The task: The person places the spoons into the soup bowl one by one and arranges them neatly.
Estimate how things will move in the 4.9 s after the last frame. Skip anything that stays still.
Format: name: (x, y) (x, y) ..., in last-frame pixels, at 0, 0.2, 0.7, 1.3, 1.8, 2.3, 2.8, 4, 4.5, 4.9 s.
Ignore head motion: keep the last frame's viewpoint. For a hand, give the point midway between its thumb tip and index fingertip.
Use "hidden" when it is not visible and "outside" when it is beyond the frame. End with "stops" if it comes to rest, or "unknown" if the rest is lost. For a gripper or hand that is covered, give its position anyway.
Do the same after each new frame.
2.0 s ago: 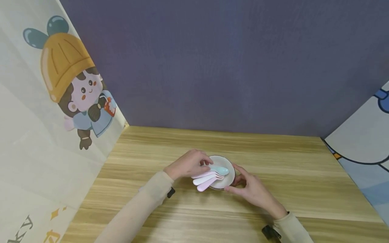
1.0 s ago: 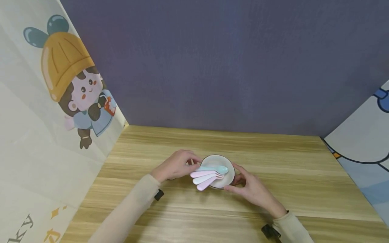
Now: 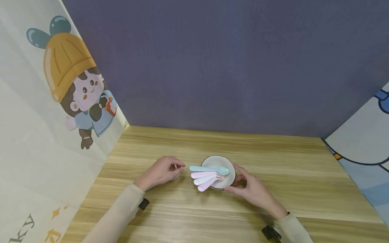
left hand: (185, 170) (184, 171) (180, 173) (176, 173) (173, 175) (170, 179) (168, 180) (166, 181) (167, 180) (166, 178)

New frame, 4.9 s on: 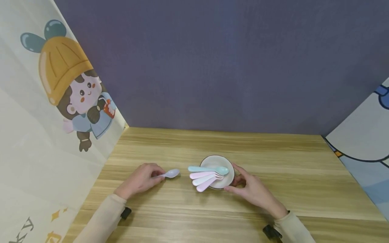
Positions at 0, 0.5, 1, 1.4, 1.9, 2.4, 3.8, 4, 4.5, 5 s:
lavender plastic spoon: (168, 175) (170, 173) (171, 168) (173, 166) (176, 164) (178, 162) (191, 161) (193, 161) (197, 160) (199, 160)
left hand: (165, 179) (168, 177) (168, 172) (170, 171) (174, 168) (177, 166) (190, 164) (192, 165) (195, 163) (199, 163)

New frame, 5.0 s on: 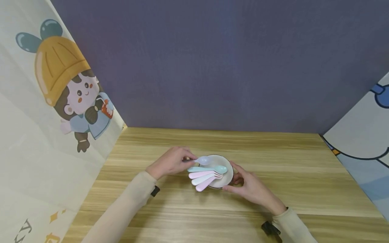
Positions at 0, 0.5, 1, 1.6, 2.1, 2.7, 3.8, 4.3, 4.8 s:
lavender plastic spoon: (198, 160) (200, 160) (204, 161) (206, 163) (208, 163) (211, 164) (216, 166) stops
left hand: (197, 163) (199, 163) (203, 165) (205, 165) (206, 165) (209, 165) (213, 166) stops

